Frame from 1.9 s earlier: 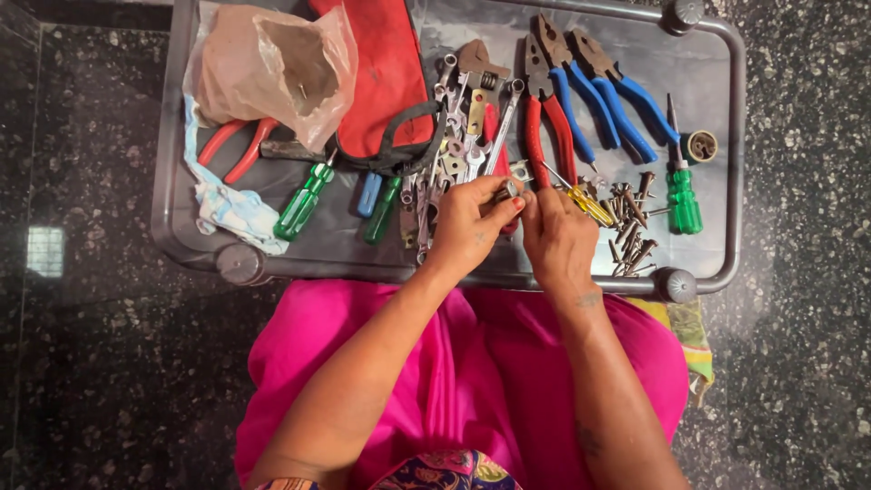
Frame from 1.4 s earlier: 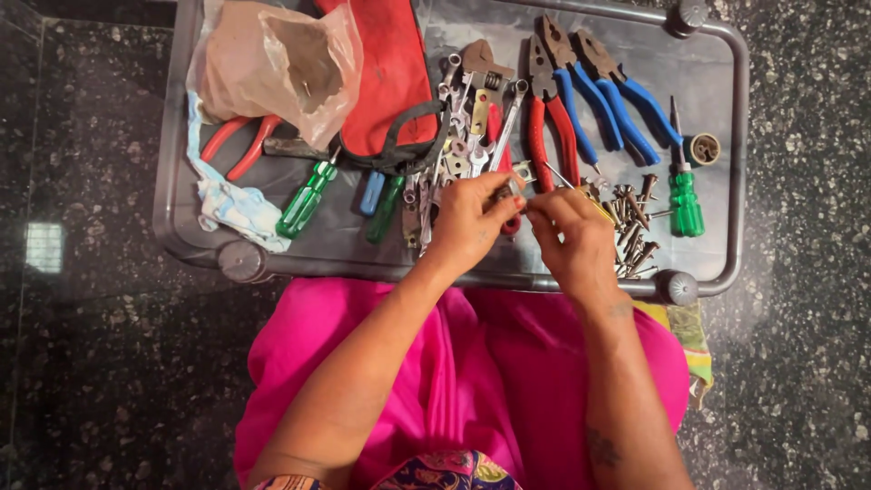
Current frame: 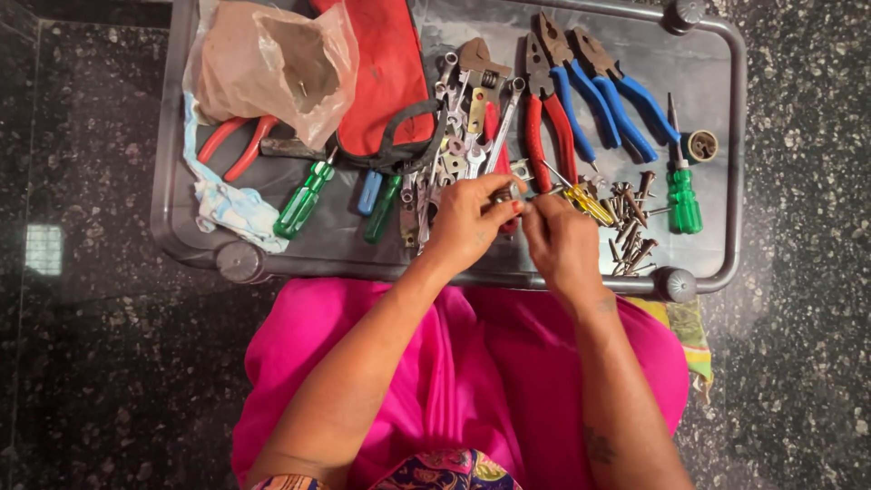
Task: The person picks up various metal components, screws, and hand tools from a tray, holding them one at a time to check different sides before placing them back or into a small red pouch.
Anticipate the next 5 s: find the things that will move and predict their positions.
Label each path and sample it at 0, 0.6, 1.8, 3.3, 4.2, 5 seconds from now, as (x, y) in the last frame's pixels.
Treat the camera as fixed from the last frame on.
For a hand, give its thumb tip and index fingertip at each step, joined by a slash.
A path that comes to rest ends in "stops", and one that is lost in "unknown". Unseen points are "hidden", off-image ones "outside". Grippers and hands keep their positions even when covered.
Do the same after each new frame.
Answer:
small silver metal bracket: (512, 192) (503, 172) (490, 168) stops
small yellow screwdriver: (581, 199) (630, 167) (562, 205) stops
left hand: (520, 205)/(526, 189) (506, 177)/(513, 157) (495, 177)/(500, 161) (497, 175)/(503, 160) (491, 187)/(507, 175) (498, 175)/(504, 166)
right hand: (528, 208)/(538, 214) (624, 196)/(628, 184) (595, 217)/(594, 210) (595, 217)/(598, 210) (587, 217)/(595, 216) (592, 223)/(594, 209)

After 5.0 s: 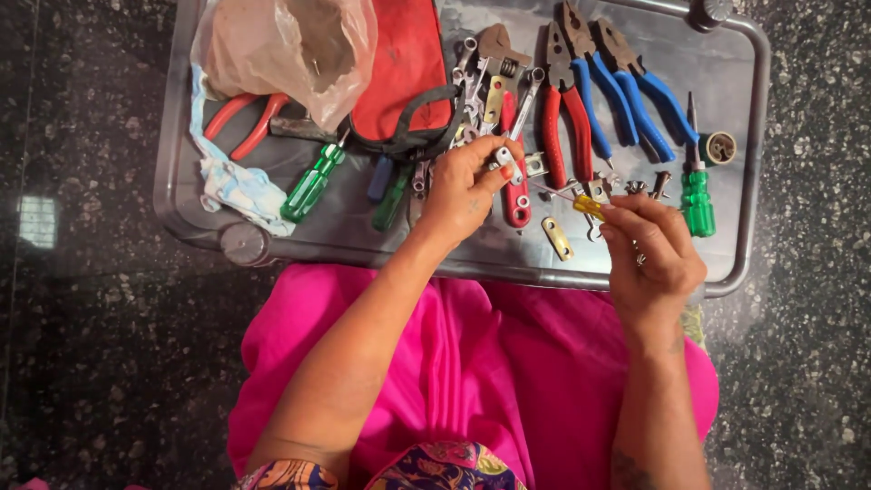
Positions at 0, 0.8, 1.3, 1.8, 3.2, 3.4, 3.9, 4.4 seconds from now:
small yellow screwdriver: (587, 206) (577, 208) (579, 208) (572, 213) (561, 222) (564, 224) (562, 221) (568, 194)
left hand: (512, 167)/(519, 158) (511, 169)/(520, 159) (511, 170)/(520, 162) (506, 182)/(517, 174) (501, 180)/(516, 169) (505, 181)/(518, 171) (519, 189)/(531, 179) (516, 172)/(526, 159)
right hand: (609, 222)/(613, 207) (595, 224)/(596, 220) (600, 225)/(594, 220) (594, 229)/(587, 221) (575, 237)/(568, 217) (583, 228)/(576, 221) (556, 235)/(566, 214) (570, 205)/(577, 195)

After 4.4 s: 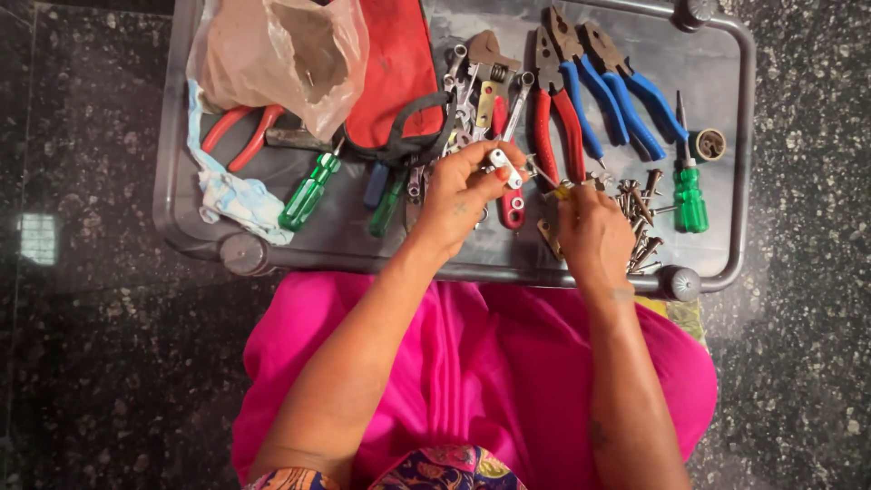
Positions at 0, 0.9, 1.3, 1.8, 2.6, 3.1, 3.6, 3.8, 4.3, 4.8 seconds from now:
small silver metal bracket: (505, 167) (522, 191) (530, 187) (522, 182) (528, 171) (526, 181) (521, 181) (519, 185) hidden hidden
red zip pouch: (397, 75) (397, 75) (397, 75) (397, 75) (397, 75) (397, 75) (397, 75) (397, 75) (397, 75) (376, 15)
left hand: (510, 173)/(518, 160) (525, 200)/(530, 178) (526, 198)/(536, 174) (524, 187)/(531, 162) (522, 174)/(526, 159) (522, 174)/(533, 157) (515, 173)/(524, 160) (498, 166)/(516, 166) (465, 126)/(456, 123) (436, 73)/(399, 55)
right hand: (565, 204)/(572, 194) (529, 203)/(534, 198) (547, 203)/(542, 208) (525, 230)/(532, 233) (533, 201)/(539, 192) (532, 202)/(536, 189) (526, 200)/(528, 192) (527, 192)/(523, 191) (539, 213)/(538, 208) (538, 218)/(542, 208)

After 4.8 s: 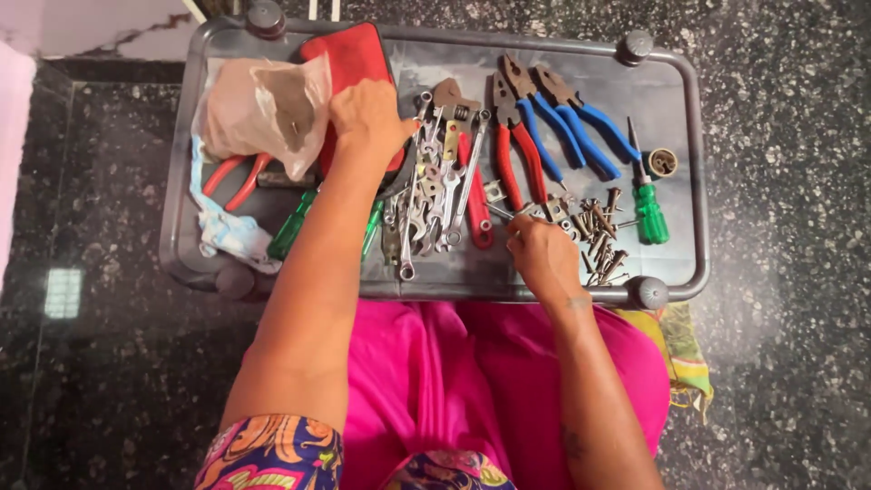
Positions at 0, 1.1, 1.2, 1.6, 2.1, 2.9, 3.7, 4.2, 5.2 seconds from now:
plastic bag of hardware: (267, 112) (246, 105) (246, 104) (251, 106) (256, 96) (265, 117) (243, 104) (252, 102) (256, 126)
red zip pouch: (357, 84) (363, 111) stops
left hand: (415, 125)/(383, 113) (220, 148)/(222, 99) (225, 150)/(220, 98) (226, 160)/(200, 101) (230, 163)/(231, 116) (313, 181)/(317, 134) (235, 130)/(231, 116) (263, 117)/(243, 106) (450, 216)/(451, 209)
right hand: (511, 241)/(514, 232) (515, 239)/(509, 230) (516, 239)/(510, 230) (514, 239)/(511, 231) (512, 244)/(506, 235) (513, 246)/(505, 236) (512, 246)/(505, 238) (515, 243)/(508, 236) (504, 259)/(508, 252)

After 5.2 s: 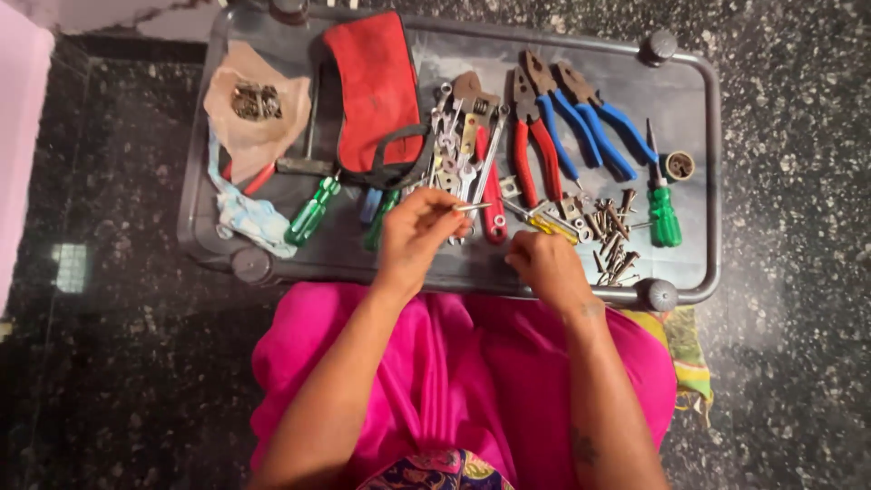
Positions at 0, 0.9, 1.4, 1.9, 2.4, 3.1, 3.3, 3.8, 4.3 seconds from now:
plastic bag of hardware: (257, 109) (257, 109) (257, 109) (257, 109) (280, 86) (267, 106) stops
silver bolt: (471, 207) (495, 249) stops
pile of steel spanners: (450, 158) (450, 158) (450, 158) (450, 158) (450, 158) (450, 158) (450, 158) (450, 158) (465, 144)
left hand: (461, 211)/(462, 204) (446, 195)/(450, 190) (440, 208)/(437, 191) (425, 200)/(433, 201) (269, 78)/(263, 85) (449, 227)/(434, 200) (441, 226)/(431, 202) (427, 224)/(427, 208) (467, 173)/(464, 131)
right hand: (512, 256)/(517, 250) (557, 269)/(561, 262) (551, 261)/(554, 255) (522, 216)/(521, 201) (577, 237)/(575, 227) (521, 230)/(522, 219) (513, 227)/(511, 212) (543, 248)/(545, 242) (452, 240)/(447, 203)

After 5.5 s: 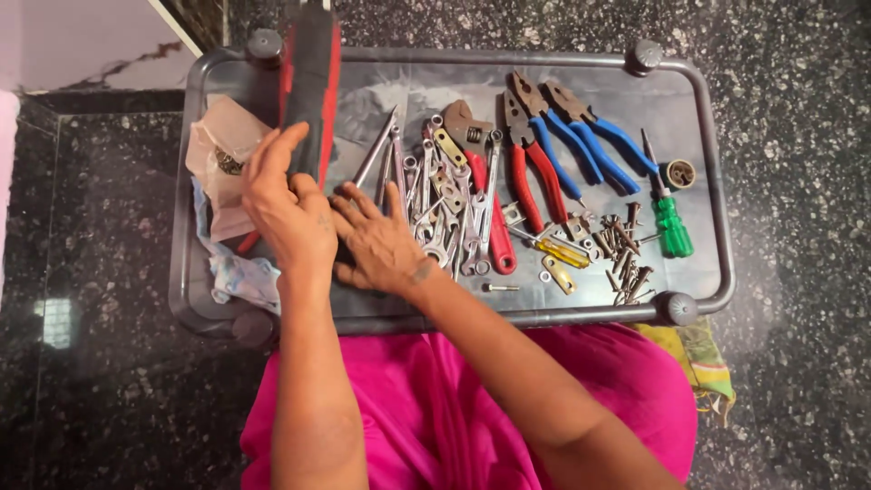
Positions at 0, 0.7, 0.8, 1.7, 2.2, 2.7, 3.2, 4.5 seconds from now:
red zip pouch: (310, 95) (367, 175) (366, 188) (454, 259) (372, 247) (343, 202) (365, 218) (376, 224)
large green screwdriver: hidden (359, 367) (391, 398) stops
blue-handled screwdriver: hidden hidden hidden hidden hidden (432, 220) (460, 225) (466, 246)
pile of steel spanners: (438, 201) (448, 182) (450, 181) (461, 187) (467, 191) (467, 198) (486, 194) (483, 191)
red-handled adjustable wrench: (479, 177) (479, 177) (479, 177) (479, 177) (479, 177) (479, 177) (497, 188) (496, 176)
left hand: (293, 181)/(298, 132) (332, 204)/(342, 150) (348, 225)/(350, 161) (425, 249)/(422, 236) (331, 211)/(324, 213) (324, 193)/(301, 142) (350, 198)/(339, 150) (357, 218)/(361, 151)
right hand: (336, 268)/(323, 205) (422, 257)/(402, 230) (429, 256)/(406, 230) (495, 244)/(496, 245) (449, 241)/(442, 239) (407, 282)/(405, 267) (451, 280)/(445, 270) (511, 265)/(513, 247)

